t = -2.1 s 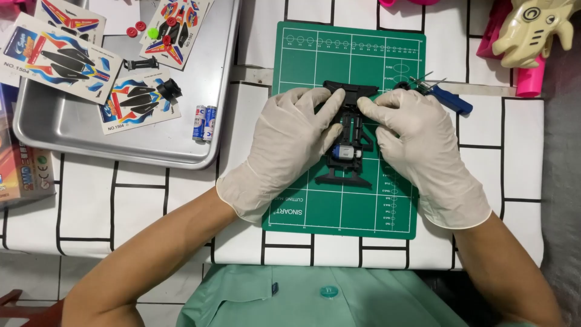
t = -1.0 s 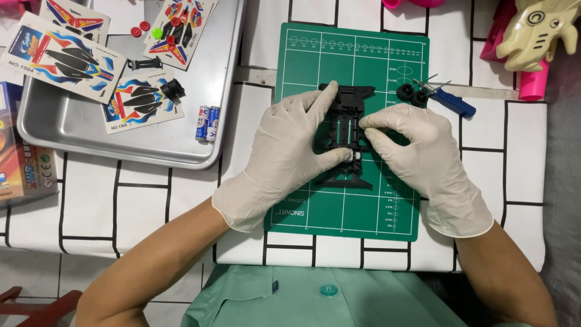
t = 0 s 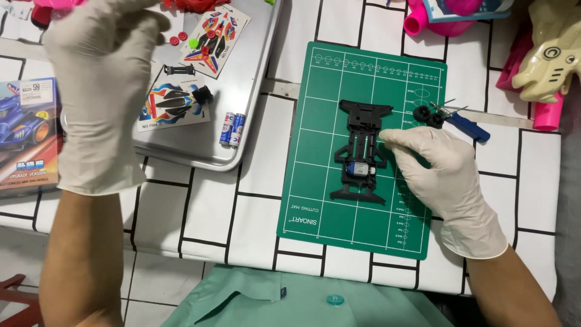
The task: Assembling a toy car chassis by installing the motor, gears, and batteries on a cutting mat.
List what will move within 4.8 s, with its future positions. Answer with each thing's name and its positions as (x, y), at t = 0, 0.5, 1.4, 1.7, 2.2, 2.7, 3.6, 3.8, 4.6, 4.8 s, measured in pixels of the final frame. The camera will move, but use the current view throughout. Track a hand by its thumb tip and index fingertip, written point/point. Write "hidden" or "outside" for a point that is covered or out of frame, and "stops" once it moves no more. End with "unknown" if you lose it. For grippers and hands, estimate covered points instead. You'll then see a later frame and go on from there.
small green gear: (193, 43) (193, 43) (193, 43) (193, 43) (193, 43) (193, 40) (191, 35) (243, 51) hidden hidden
black wheel with metal axle: (436, 120) (436, 120) (436, 120) (436, 120) (436, 120) (436, 120) (445, 130) (446, 138) (406, 177) (396, 179)
black rubber tire ring: (201, 95) (201, 95) (218, 106) (216, 110) stops
black plastic retaining clip: (179, 70) (186, 69) (205, 96) stops
left hand: (149, 16)/(162, 1) (186, 75)/(182, 52) (192, 84)/(191, 80) (183, 61)/(181, 56) (181, 38)/(190, 18) (191, 43)/(200, 35) (182, 21)/(199, 12) (236, 44)/(248, 40) (358, 160)/(364, 163) (371, 164)/(363, 172)
right hand: (390, 145)/(385, 136) (396, 142)/(388, 134) (403, 136)/(395, 132) (429, 121)/(418, 121) (518, 112)/(522, 79) (447, 127)/(463, 100) (457, 119)/(453, 118) (455, 129)/(448, 122) (411, 178)/(407, 174) (410, 180)/(401, 175)

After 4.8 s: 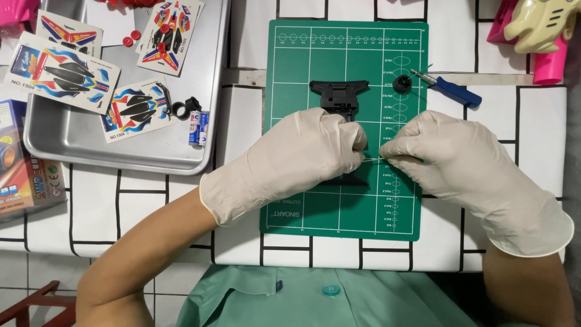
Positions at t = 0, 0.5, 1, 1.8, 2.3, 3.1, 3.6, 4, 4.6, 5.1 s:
black toy car chassis with motor: (340, 123) (340, 123) (340, 123) (337, 121) (335, 115) (330, 109) (322, 107) (322, 108) (321, 112) (322, 114)
small green gear: hidden hidden (351, 165) hidden hidden (338, 148) (334, 147) hidden hidden hidden
black wheel with metal axle: (379, 159) (375, 159) (372, 161) (364, 154) (360, 151) (352, 149) (345, 148) (345, 149) hidden hidden
left hand: (348, 147)/(340, 157) (342, 138)/(336, 163) (341, 136)/(363, 139) (350, 159)/(300, 61) (343, 157)/(303, 79) (337, 157)/(338, 109) (333, 151)/(328, 104) (335, 151)/(327, 105) (334, 154)/(325, 113) (336, 157)/(327, 120)
right hand: (395, 158)/(384, 155) (389, 161)/(378, 155) (380, 163)/(380, 159) (379, 152)/(370, 150) (379, 145)/(366, 145) (377, 138)/(360, 144) (367, 145)/(351, 139) (365, 144)/(353, 139) (351, 147)/(345, 145) (351, 152)/(346, 150)

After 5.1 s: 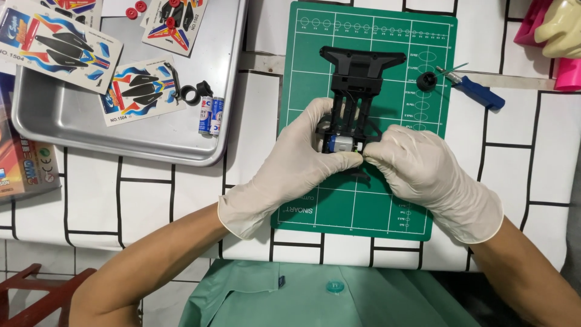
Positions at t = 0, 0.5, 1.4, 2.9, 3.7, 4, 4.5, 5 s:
black toy car chassis with motor: (351, 112) (346, 102) stops
black wheel with metal axle: hidden (376, 146) (391, 143) (388, 145) (384, 146) (383, 147) (378, 146) (377, 146)
left hand: (362, 157)/(353, 118) (359, 148)/(350, 99) (358, 147)/(345, 102) (357, 148)/(345, 108) stops
right hand: (372, 151)/(367, 149) (367, 151)/(370, 141) (391, 153)/(382, 139) (388, 160)/(388, 131) (383, 163)/(382, 134) (381, 163)/(381, 136) (376, 159)/(377, 129) (378, 162)/(382, 132)

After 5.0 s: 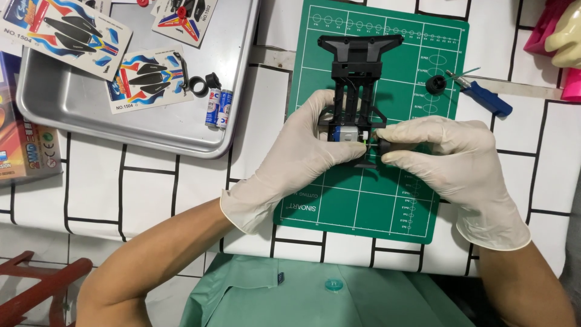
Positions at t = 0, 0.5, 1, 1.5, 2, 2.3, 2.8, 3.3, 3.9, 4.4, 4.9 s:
black toy car chassis with motor: (354, 101) (353, 99) (356, 98) (358, 100) (356, 101) (357, 102) (355, 103) (356, 104) (356, 96) (378, 105) (398, 98)
left hand: (366, 150)/(356, 107) (366, 145)/(356, 102) (344, 114)/(356, 105) (363, 144)/(359, 104) (368, 148)/(357, 109) (368, 148)/(357, 109) (368, 149)/(355, 112) (367, 148)/(355, 112) (354, 124)/(365, 101) (383, 140)/(379, 110) (205, 2)/outside
right hand: (384, 163)/(390, 132) (383, 154)/(386, 127) (385, 154)/(392, 127) (383, 159)/(387, 130) (380, 159)/(385, 130) (378, 160)/(384, 133) (377, 161)/(383, 134) (374, 156)/(380, 135) (385, 148)/(397, 127) (387, 134)/(380, 94) (388, 128)/(393, 95)

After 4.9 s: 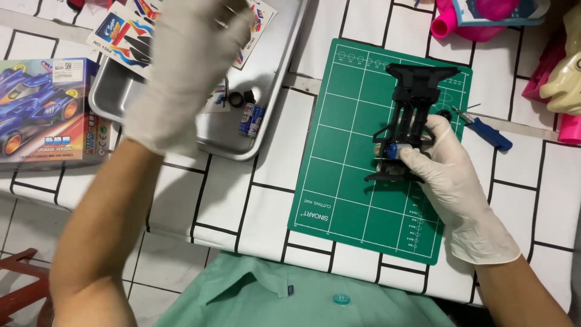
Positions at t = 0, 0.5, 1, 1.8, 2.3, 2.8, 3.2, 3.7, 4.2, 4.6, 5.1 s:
left hand: (260, 33)/(267, 6) outside unknown

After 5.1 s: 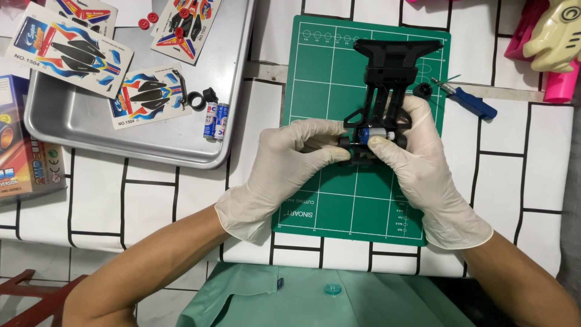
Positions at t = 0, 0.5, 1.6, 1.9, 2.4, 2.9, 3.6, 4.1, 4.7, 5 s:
black toy car chassis with motor: (385, 104) (385, 104) (378, 108) (376, 108) (377, 108) (391, 108) (389, 105) (390, 105) (405, 100) (405, 95)
small green gear: hidden hidden hidden hidden hidden (396, 148) (394, 145) (395, 145) (408, 143) (406, 136)
black wheel with metal axle: (401, 141) (401, 141) (397, 144) (395, 144) (396, 144) (408, 147) (407, 144) (407, 144) (420, 141) (419, 135)
black wheel hub: (344, 143) (345, 146) (343, 146) (344, 147) (345, 149) (354, 150) (354, 146) (354, 146) (365, 142) (364, 135)
black rubber tire ring: (196, 100) (196, 100) (196, 100) (196, 100) (196, 100) (196, 100) (192, 99) (226, 94) (347, 140) (352, 132)
left hand: (348, 160)/(343, 130) (344, 157)/(343, 135) (342, 159)/(339, 140) (342, 161)/(340, 140) (343, 163)/(340, 140) (343, 168)/(339, 139) (197, 104)/(206, 87) (225, 109)/(234, 78) (348, 156)/(351, 127) (352, 148)/(353, 117)
right hand: (373, 138)/(385, 97) (373, 139)/(385, 98) (367, 141)/(380, 102) (367, 141)/(379, 103) (367, 141)/(379, 103) (361, 152)/(389, 98) (361, 149)/(387, 101) (359, 150)/(385, 104) (367, 147)/(399, 94) (367, 140)/(399, 91)

